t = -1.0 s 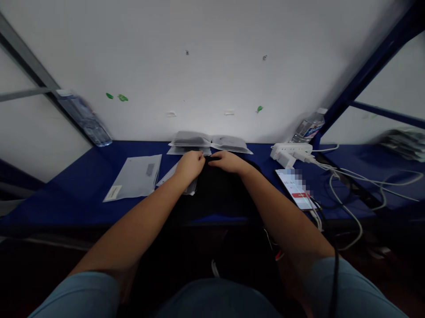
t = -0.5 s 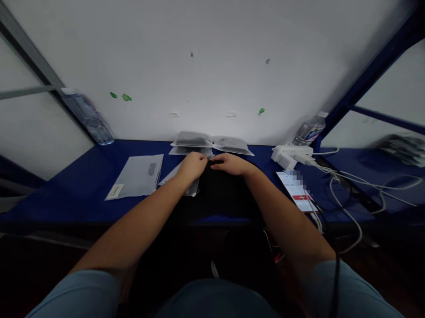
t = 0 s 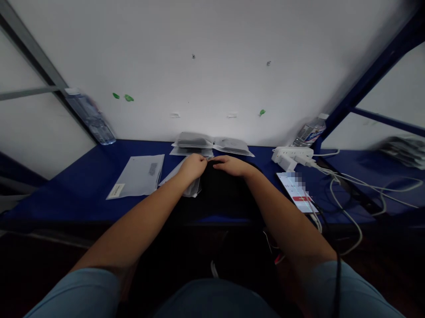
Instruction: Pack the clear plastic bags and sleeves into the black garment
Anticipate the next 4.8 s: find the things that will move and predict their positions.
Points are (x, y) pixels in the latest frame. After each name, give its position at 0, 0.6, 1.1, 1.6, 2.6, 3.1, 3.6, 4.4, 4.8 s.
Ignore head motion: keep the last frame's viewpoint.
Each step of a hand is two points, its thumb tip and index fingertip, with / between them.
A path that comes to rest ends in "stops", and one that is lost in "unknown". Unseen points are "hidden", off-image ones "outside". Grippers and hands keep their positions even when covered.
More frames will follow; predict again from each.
frosted clear plastic zip bag: (184, 176) (186, 175) (184, 175) (185, 177) (187, 176) (191, 176) (191, 172) (188, 172) (192, 171)
left hand: (206, 161)/(209, 166) (205, 175)/(210, 174) (203, 166)/(206, 171) (203, 167)/(206, 172) (207, 166)/(208, 169) (207, 169)/(205, 171) (202, 196)/(203, 186) (201, 191)/(201, 194) (202, 186)/(199, 189)
right hand: (213, 167)/(205, 164) (214, 168)/(213, 174) (214, 161)/(210, 163) (218, 156)/(214, 157) (214, 165)/(211, 165) (215, 162)/(220, 159) (222, 197)/(213, 181) (212, 186)/(210, 184) (214, 187)/(209, 182)

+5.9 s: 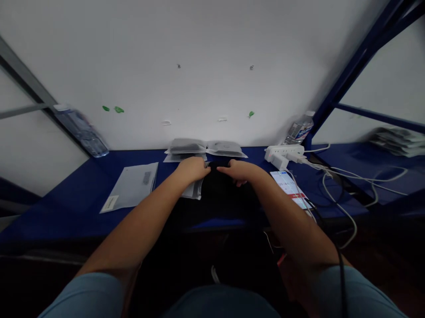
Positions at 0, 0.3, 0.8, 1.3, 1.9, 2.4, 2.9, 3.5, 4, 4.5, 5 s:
small folded black garment: (213, 178) (213, 180) (211, 177) (212, 176) (211, 175) (211, 176) (209, 180) (203, 181) (199, 183) stops
left hand: (210, 169)/(203, 172) (207, 171)/(202, 171) (201, 165)/(201, 170) (204, 172)/(201, 163) (201, 173)/(201, 166) (201, 172)/(206, 170) (204, 166)/(206, 163) (201, 162)/(204, 161) (206, 168)/(207, 169) (207, 171)/(208, 170) (212, 168)/(213, 163)
right hand: (217, 171)/(227, 171) (218, 168)/(225, 163) (212, 174)/(216, 163) (213, 170)/(220, 159) (212, 169)/(219, 160) (207, 170)/(215, 162) (212, 174)/(212, 164) (206, 177)/(203, 174) (205, 181)/(201, 174) (210, 178)/(204, 171) (210, 175)/(207, 170)

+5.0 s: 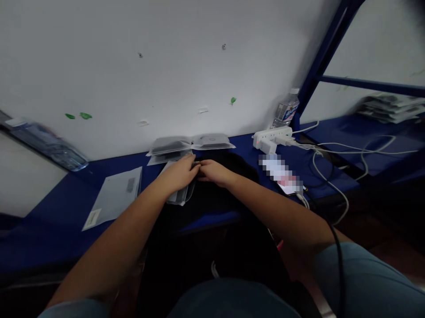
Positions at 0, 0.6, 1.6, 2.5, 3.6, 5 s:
frosted clear plastic zip bag: (177, 183) (176, 174) (176, 171) (174, 171) (173, 171) (171, 164)
small folded black garment: (186, 183) (184, 174) (183, 167) (180, 167) hidden hidden
left hand: (197, 166)/(198, 160) (185, 191)/(196, 178) (185, 187)/(194, 173) (182, 188)/(192, 181) (169, 183)/(179, 176) (181, 169)/(186, 165)
right hand: (196, 173)/(191, 169) (197, 173)/(192, 176) (201, 182)/(187, 182) (183, 188)/(186, 190) (192, 167)/(194, 170) (189, 166)/(189, 169)

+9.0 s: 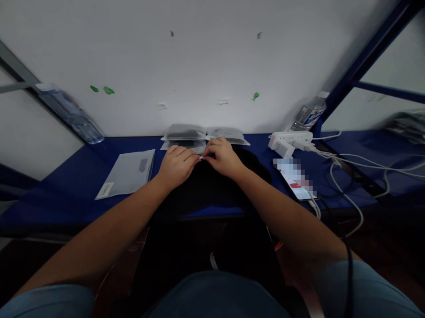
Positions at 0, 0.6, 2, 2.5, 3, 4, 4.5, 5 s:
frosted clear plastic zip bag: (188, 152) (186, 152) (180, 155) stops
left hand: (199, 159)/(199, 160) (197, 161)/(199, 162) (200, 160)/(202, 154) (199, 160)/(200, 162) (201, 161)/(202, 160) (200, 166)/(203, 168) (201, 168)/(201, 171) (200, 164)/(201, 164)
right hand: (204, 156)/(203, 159) (201, 161)/(200, 162) (204, 157)/(202, 161) (203, 160)/(202, 160) (208, 159)/(208, 162) (206, 164)/(206, 166) stops

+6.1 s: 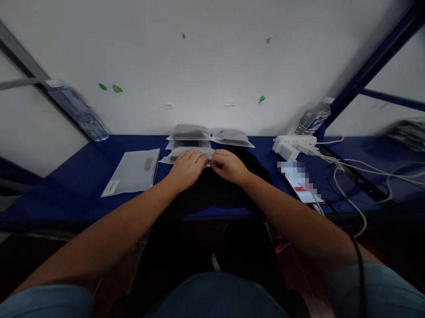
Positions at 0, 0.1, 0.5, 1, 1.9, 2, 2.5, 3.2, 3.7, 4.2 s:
right hand: (213, 165)/(213, 169) (212, 164)/(213, 169) (215, 161)/(215, 166) (216, 165)/(213, 164) (213, 168)/(212, 167) (213, 171)/(212, 168) (208, 162)/(214, 156) stops

